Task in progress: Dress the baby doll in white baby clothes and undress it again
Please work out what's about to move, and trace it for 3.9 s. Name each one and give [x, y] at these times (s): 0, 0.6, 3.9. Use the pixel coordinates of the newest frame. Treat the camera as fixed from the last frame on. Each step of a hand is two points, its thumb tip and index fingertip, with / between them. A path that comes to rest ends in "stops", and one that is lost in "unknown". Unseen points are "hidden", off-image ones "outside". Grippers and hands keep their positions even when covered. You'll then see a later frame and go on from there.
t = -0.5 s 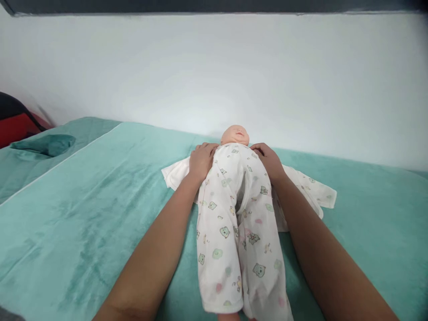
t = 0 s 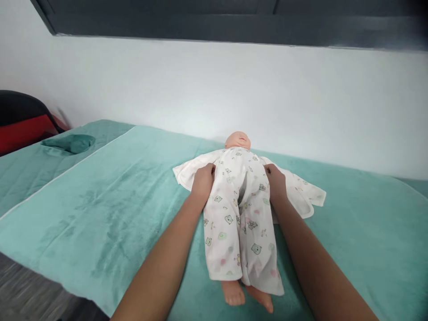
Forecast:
left hand: [215, 172]/[218, 171] [225, 172]/[226, 171] [226, 170]/[232, 169]
right hand: [261, 171]/[260, 173] [256, 179]/[252, 172] unknown

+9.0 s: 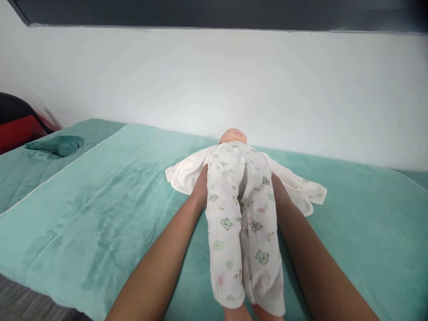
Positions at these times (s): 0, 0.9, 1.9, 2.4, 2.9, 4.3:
white printed baby pants: [242, 214] [243, 215] [243, 212] [240, 210] [238, 207] [234, 241]
right hand: [254, 176]/[252, 173] [259, 167]/[251, 165] unknown

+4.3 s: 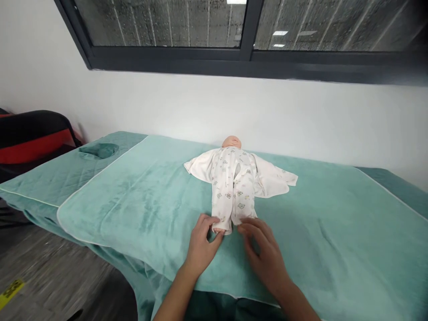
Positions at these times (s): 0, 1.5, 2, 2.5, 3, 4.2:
white printed baby pants: [233, 193] [237, 194] [234, 194] [237, 194] [237, 193] [234, 203]
left hand: [220, 230]/[220, 223] [229, 232]/[233, 230] [217, 185]/[219, 179] [219, 184]/[221, 182] [219, 183]/[218, 184] [194, 176]/[194, 177]
right hand: [246, 237]/[239, 229] [262, 200]/[255, 192] [250, 192]/[247, 195] [248, 195]/[241, 188] [251, 194]/[242, 188] [267, 168]/[265, 165]

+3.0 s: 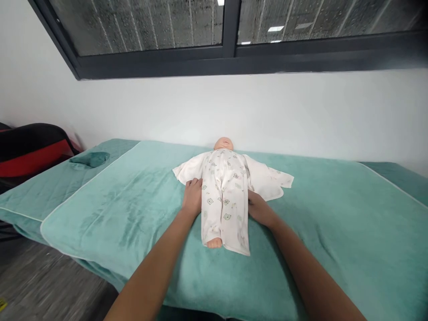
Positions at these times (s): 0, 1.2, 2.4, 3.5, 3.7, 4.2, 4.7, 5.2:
white printed baby pants: [225, 202] [221, 215] stops
white printed baby shirt: [254, 174] [246, 172] [221, 173] [212, 166] [214, 172] [219, 173] stops
left hand: [208, 190]/[208, 191] [182, 184]/[183, 184] [180, 184]/[182, 184] [214, 175]/[219, 170] [217, 180]/[223, 174] [210, 185]/[218, 180] [215, 181]/[219, 183] [176, 177]/[183, 172]
right hand: [240, 202]/[231, 195] [257, 172]/[256, 168] [244, 200]/[249, 207] [204, 155]/[209, 152] [208, 163]/[209, 154] [217, 155]/[218, 157] [225, 147]/[224, 146] [221, 151]/[222, 151]

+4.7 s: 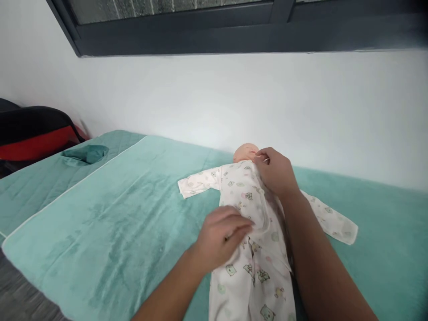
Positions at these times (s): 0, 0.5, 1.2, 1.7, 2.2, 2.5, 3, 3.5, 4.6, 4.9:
white printed baby pants: [253, 276] [253, 276] [253, 276] [253, 276] [253, 276] [253, 276] [253, 276] [253, 276] [249, 276] [254, 290]
white printed baby shirt: [246, 194] [246, 197] [247, 199] [246, 199] [250, 198] [252, 198] [256, 199] [255, 198] [254, 195] [254, 194]
left hand: [246, 224]/[251, 225] [183, 193]/[193, 185] [180, 175]/[178, 175] [175, 177]/[174, 171] [175, 180]/[177, 174] [175, 180]/[177, 174] [175, 180]/[178, 175] stops
right hand: [259, 161]/[255, 158] [251, 165]/[251, 163] [248, 167]/[247, 164] [254, 166]/[251, 160] [297, 183]/[295, 176] [335, 221]/[341, 220] [355, 188]/[350, 187] [308, 207]/[306, 190] outside outside

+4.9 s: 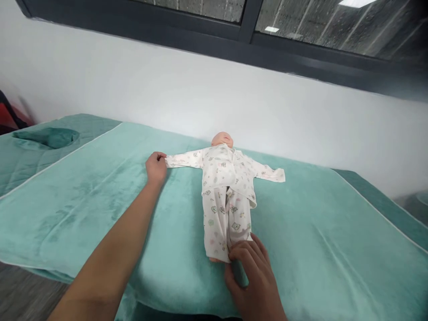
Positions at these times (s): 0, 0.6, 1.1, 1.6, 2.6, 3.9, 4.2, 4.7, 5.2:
left hand: [163, 161]/[167, 158] [164, 161]/[168, 158] [165, 161]/[169, 159] [165, 161]/[169, 159] [163, 161]/[168, 158] [225, 145]/[225, 148] [225, 142]/[226, 144] stops
right hand: [233, 262]/[230, 267] [221, 246]/[213, 249] [246, 253]/[247, 249] [252, 268]/[252, 257] [256, 206]/[253, 203] [231, 142]/[229, 146] [230, 141]/[228, 145] [230, 141]/[228, 145] [226, 144]/[222, 146]

